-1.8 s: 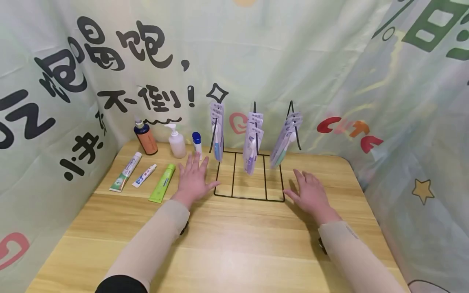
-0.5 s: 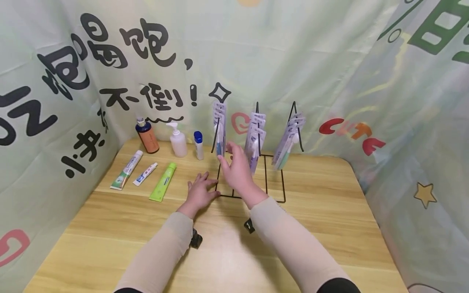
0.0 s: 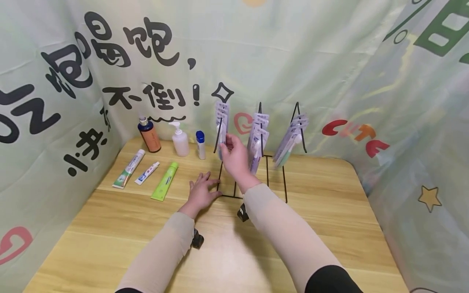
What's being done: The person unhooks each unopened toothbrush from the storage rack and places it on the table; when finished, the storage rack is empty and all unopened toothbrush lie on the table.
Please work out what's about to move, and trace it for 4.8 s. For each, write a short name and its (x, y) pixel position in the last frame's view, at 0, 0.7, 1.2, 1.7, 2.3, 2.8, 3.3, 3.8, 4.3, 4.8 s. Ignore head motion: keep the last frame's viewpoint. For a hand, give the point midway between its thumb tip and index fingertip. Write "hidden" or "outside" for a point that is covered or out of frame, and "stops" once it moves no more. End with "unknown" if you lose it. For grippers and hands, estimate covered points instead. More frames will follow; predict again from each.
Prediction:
packaged blue toothbrush: (222, 138) (220, 141) (230, 147) (270, 197) (309, 185) (301, 178) stops
right hand: (226, 139) (226, 142) (234, 149) (277, 196) (321, 176) (309, 168) (306, 172) (307, 173) (298, 174) (243, 176)

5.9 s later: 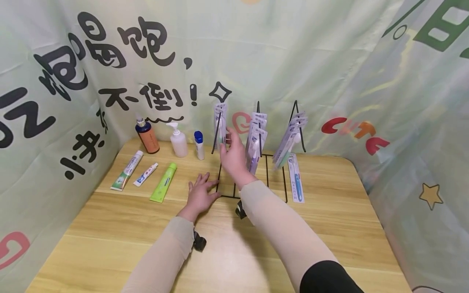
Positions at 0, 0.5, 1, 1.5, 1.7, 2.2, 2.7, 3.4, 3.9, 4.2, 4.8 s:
packaged green toothbrush: (221, 130) (220, 132) (220, 135) (227, 146) (234, 163) (303, 185) (328, 175) (312, 178) stops
right hand: (227, 135) (226, 134) (227, 138) (236, 148) (244, 164) (317, 190) (341, 171) (323, 174) (324, 171) (312, 165) (239, 171)

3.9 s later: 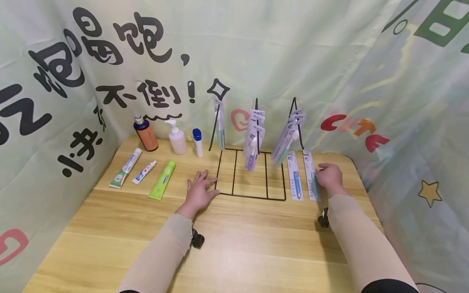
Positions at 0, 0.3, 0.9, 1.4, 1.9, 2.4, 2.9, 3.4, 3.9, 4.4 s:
packaged green toothbrush: (220, 125) (220, 125) (220, 125) (220, 125) (218, 122) (215, 128) (218, 140) (225, 154) (292, 204) (349, 185)
right hand: (323, 169) (312, 163) (237, 169) (225, 136) (224, 124) (223, 129) (231, 136) (234, 152) (299, 199) (359, 179)

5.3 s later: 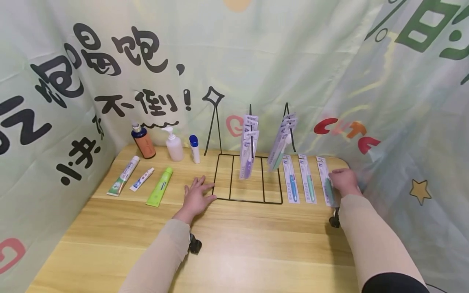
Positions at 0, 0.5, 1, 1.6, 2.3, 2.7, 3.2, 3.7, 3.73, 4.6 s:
packaged purple toothbrush: (249, 155) (249, 155) (249, 155) (247, 154) (250, 163) (288, 175) (355, 176) (344, 183) (343, 183) (335, 181)
right hand: (337, 173) (298, 174) (262, 163) (256, 155) (261, 163) (301, 177) (371, 174) (362, 179) (361, 180) (344, 161)

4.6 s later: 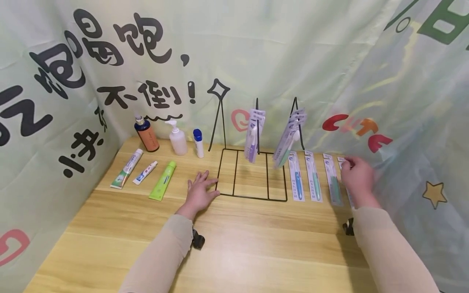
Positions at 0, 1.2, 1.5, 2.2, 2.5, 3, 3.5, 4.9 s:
packaged purple toothbrush: (253, 140) (252, 140) (251, 140) (252, 146) (251, 155) (254, 153) (269, 164) (290, 256)
right hand: (352, 159) (262, 143) (258, 147) (260, 154) (262, 154) (262, 153) (278, 164) (301, 240)

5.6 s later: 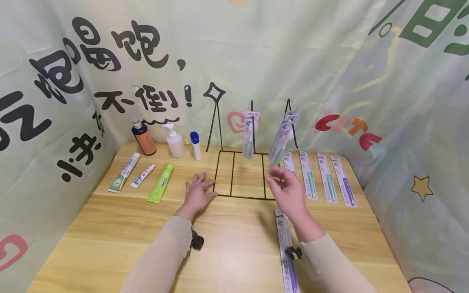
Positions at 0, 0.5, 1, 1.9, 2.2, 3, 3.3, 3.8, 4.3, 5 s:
packaged green toothbrush: (250, 135) (250, 135) (249, 136) (260, 158) (281, 189) (311, 253) stops
right hand: (273, 175) (259, 132) (256, 135) (268, 158) (288, 188) (318, 239) (320, 237) (316, 192) (301, 146) (291, 144)

